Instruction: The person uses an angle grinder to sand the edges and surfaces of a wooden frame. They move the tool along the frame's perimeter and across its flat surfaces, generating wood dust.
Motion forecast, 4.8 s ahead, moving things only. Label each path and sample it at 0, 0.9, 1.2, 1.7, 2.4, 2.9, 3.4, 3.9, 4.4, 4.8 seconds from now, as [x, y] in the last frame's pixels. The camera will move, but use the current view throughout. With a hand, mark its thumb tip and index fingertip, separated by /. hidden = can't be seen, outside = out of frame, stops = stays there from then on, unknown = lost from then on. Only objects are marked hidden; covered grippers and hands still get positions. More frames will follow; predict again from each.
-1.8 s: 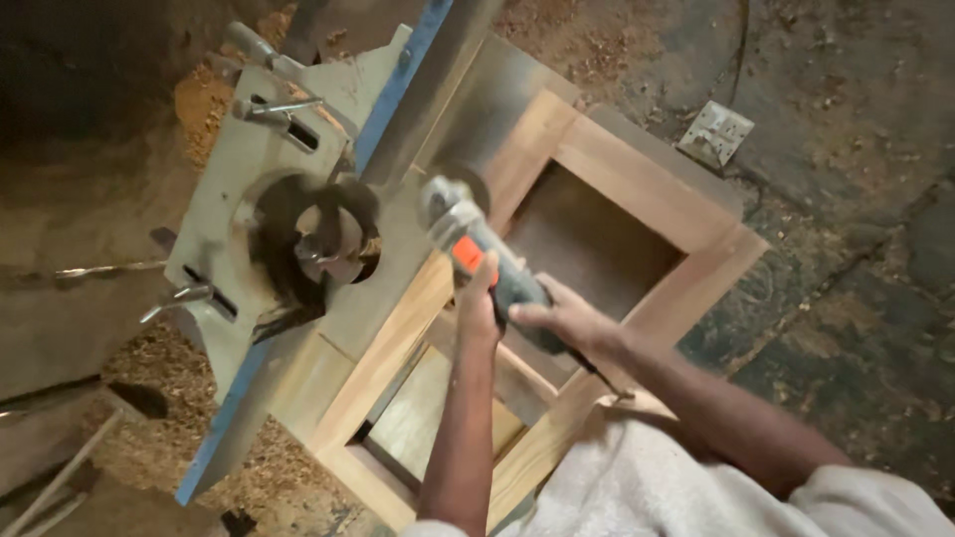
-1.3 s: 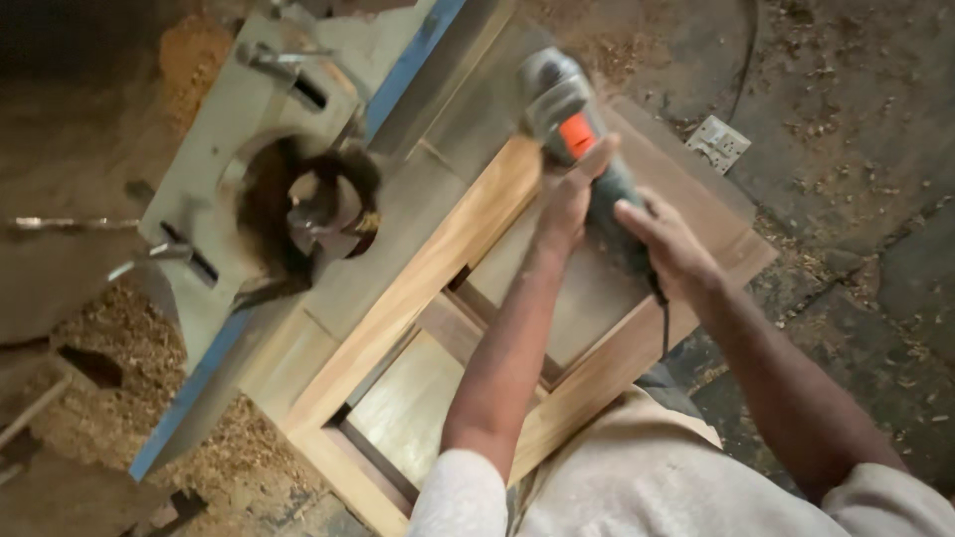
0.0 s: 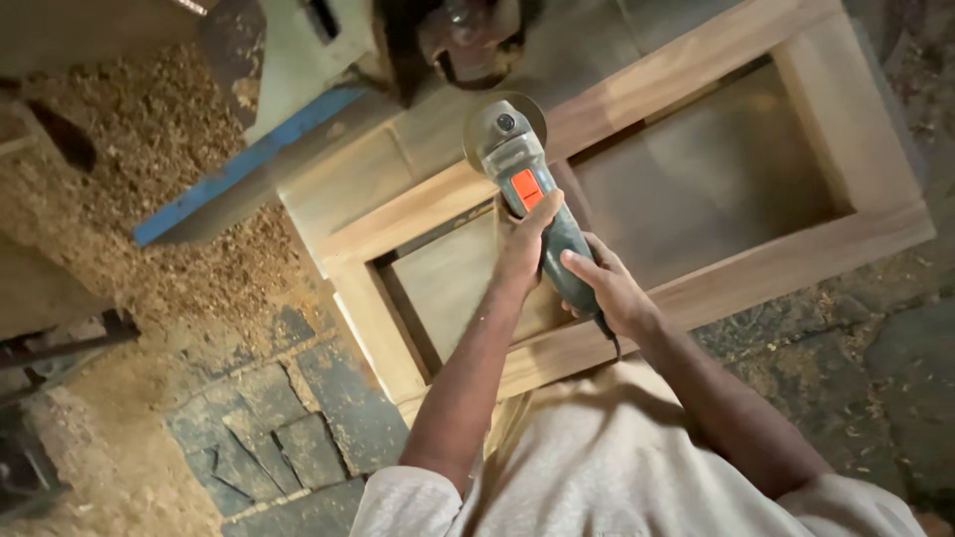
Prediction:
grey angle grinder with orange switch: [533, 201] [434, 284] [470, 272] [690, 158] [849, 142] [796, 157] [765, 155] [707, 184] [680, 230] outside
left hand: [556, 196]/[534, 180] [447, 275]/[435, 259] [486, 265]/[468, 247] [717, 157]/[690, 138] [914, 138]/[843, 125] [857, 149]/[789, 140] [821, 146]/[751, 148] [762, 168]/[726, 164] [698, 227]/[672, 211] outside
right hand: [567, 252]/[558, 242] [478, 323]/[474, 298] [508, 308]/[504, 295] [716, 207]/[697, 208] [876, 204]/[826, 212] [836, 207]/[795, 223] [806, 198]/[769, 219] [756, 229]/[727, 243] [735, 274]/[708, 263] outside

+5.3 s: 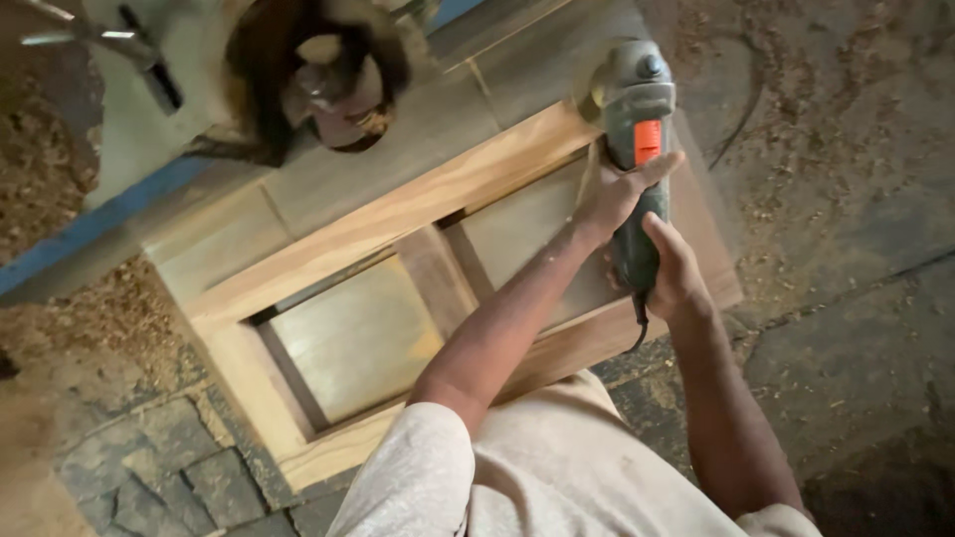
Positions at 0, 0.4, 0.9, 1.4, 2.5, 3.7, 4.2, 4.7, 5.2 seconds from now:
grey angle grinder with orange switch: [637, 155] [507, 194] [400, 234] [250, 327] [426, 268] [285, 322] [274, 303] [354, 252] [398, 228]
left hand: [672, 159]/[652, 146] [531, 195]/[512, 176] [411, 237]/[405, 220] [246, 328]/[250, 312] [427, 273]/[401, 255] [249, 334]/[250, 320] [236, 313]/[248, 310] [319, 257]/[312, 266] [365, 232]/[347, 238]
right hand: [653, 216]/[620, 225] [537, 247]/[522, 249] [441, 279]/[438, 286] [298, 361]/[308, 351] [483, 308]/[481, 303] [351, 326]/[368, 315] [333, 310]/[356, 299] [422, 258]/[443, 247] [478, 234]/[492, 230]

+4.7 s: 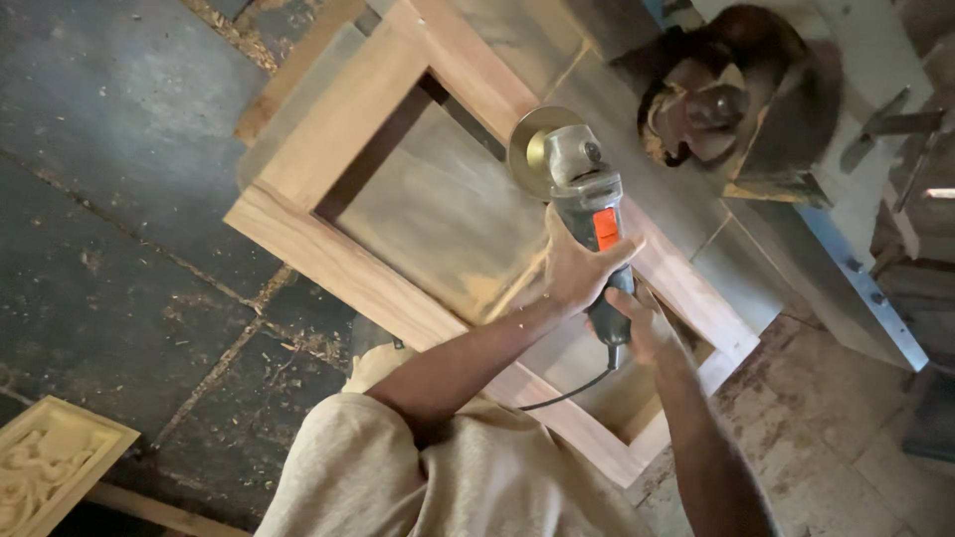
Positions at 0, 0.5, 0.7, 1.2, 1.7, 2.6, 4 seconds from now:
grey angle grinder with orange switch: [594, 228] [627, 259] [639, 271] [665, 302] [691, 336] [701, 341] [516, 284]
left hand: [638, 240]/[573, 197] [676, 275]/[615, 225] [689, 291]/[630, 240] [717, 328]/[666, 272] [745, 371]/[691, 308] [745, 376]/[738, 312] [543, 316]/[530, 260]
right hand: [613, 291]/[597, 284] [642, 322]/[625, 316] [653, 333]/[636, 324] [674, 364]/[658, 347] [686, 399]/[671, 383] [669, 388]/[639, 372] [482, 351]/[477, 332]

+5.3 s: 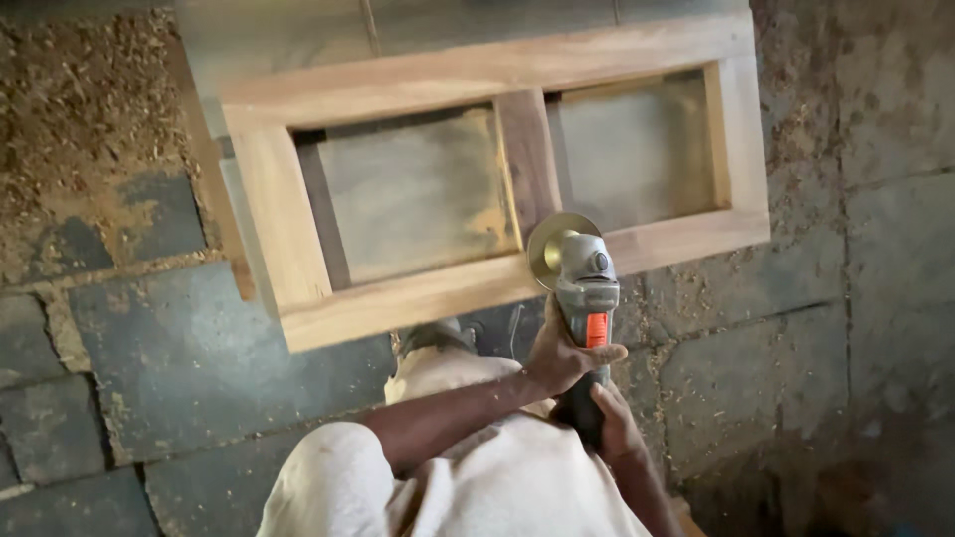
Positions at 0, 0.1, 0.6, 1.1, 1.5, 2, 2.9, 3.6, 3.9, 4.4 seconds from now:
grey angle grinder with orange switch: [586, 321] [582, 301] [592, 166] [578, 247] [575, 304] [572, 347] [599, 369] [596, 266] [586, 306] [580, 336]
left hand: [622, 351]/[578, 287] [620, 325]/[580, 265] [631, 180]/[584, 130] [613, 259]/[563, 204] [613, 326]/[549, 257] [616, 376]/[565, 306] [637, 407]/[591, 327] [639, 290]/[590, 227] [629, 329]/[579, 265] [623, 363]/[582, 304]
right hand: [599, 386]/[574, 371] [595, 365]/[570, 353] [599, 235]/[567, 238] [590, 320]/[564, 314] [585, 384]/[565, 369] [582, 424]/[562, 406] [599, 446]/[572, 432] [614, 342]/[581, 333] [607, 380]/[578, 367] [601, 407]/[571, 399]

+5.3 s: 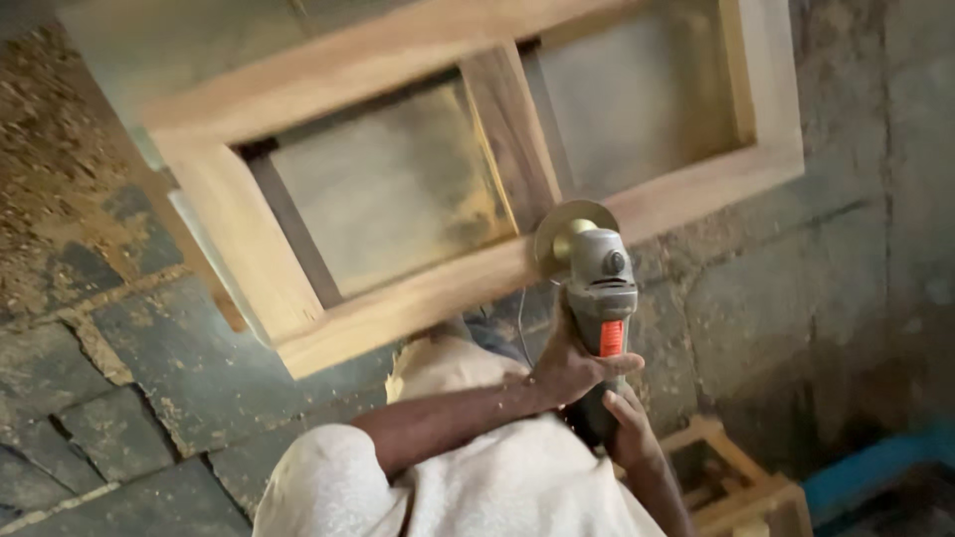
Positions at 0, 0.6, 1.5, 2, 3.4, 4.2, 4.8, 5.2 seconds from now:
grey angle grinder with orange switch: [600, 321] [590, 174] [570, 289] [587, 345] [545, 240] [561, 332] [609, 343] [561, 251]
left hand: [638, 360]/[586, 276] [637, 201]/[583, 134] [612, 326]/[552, 251] [627, 390]/[571, 303] [587, 270]/[520, 188] [601, 371]/[536, 287] [646, 394]/[599, 297] [610, 287]/[547, 209]
right hand: [611, 392]/[588, 372] [607, 260]/[581, 247] [590, 360]/[572, 343] [602, 411]/[584, 392] [569, 315]/[548, 299] [580, 400]/[562, 385] [614, 413]/[582, 398] [594, 327]/[570, 300]

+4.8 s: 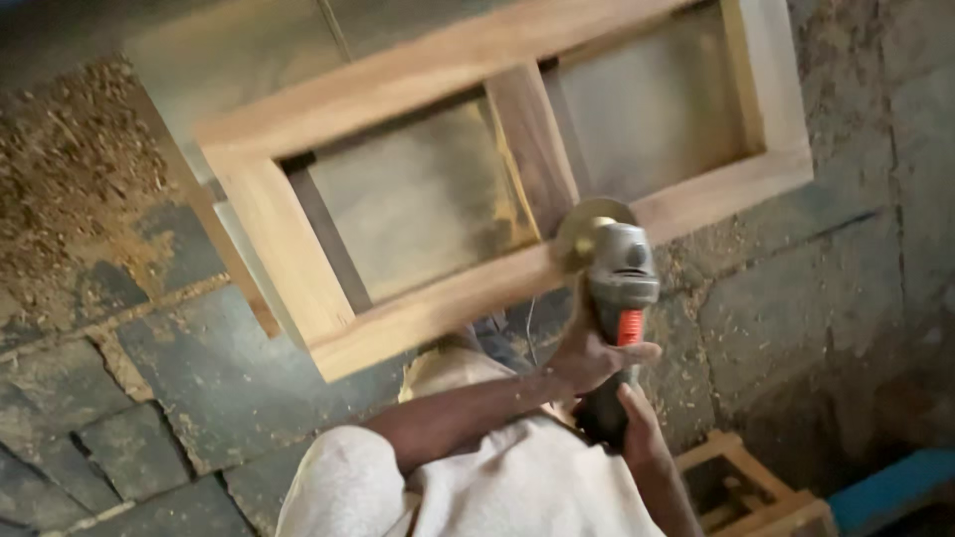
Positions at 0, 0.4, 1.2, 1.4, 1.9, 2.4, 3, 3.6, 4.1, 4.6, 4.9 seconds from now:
grey angle grinder with orange switch: [618, 313] [566, 219] [585, 262] [579, 279] [586, 325] [584, 296] [536, 158] [546, 274] [544, 322] [587, 299] [560, 216]
left hand: [654, 351]/[604, 264] [612, 242]/[551, 177] [624, 288]/[550, 217] [616, 305]/[550, 234] [619, 358]/[557, 275] [618, 319]/[565, 244] [574, 177]/[497, 110] [582, 297]/[515, 228] [575, 349]/[505, 279] [614, 330]/[548, 252] [590, 233]/[541, 157]
right hand: [626, 385]/[595, 377] [601, 293]/[578, 274] [612, 334]/[592, 314] [605, 350]/[585, 333] [606, 395]/[585, 377] [602, 363]/[588, 348] [561, 237]/[543, 224] [568, 341]/[553, 321] [565, 388]/[553, 368] [596, 367]/[568, 358] [580, 285]/[553, 274]

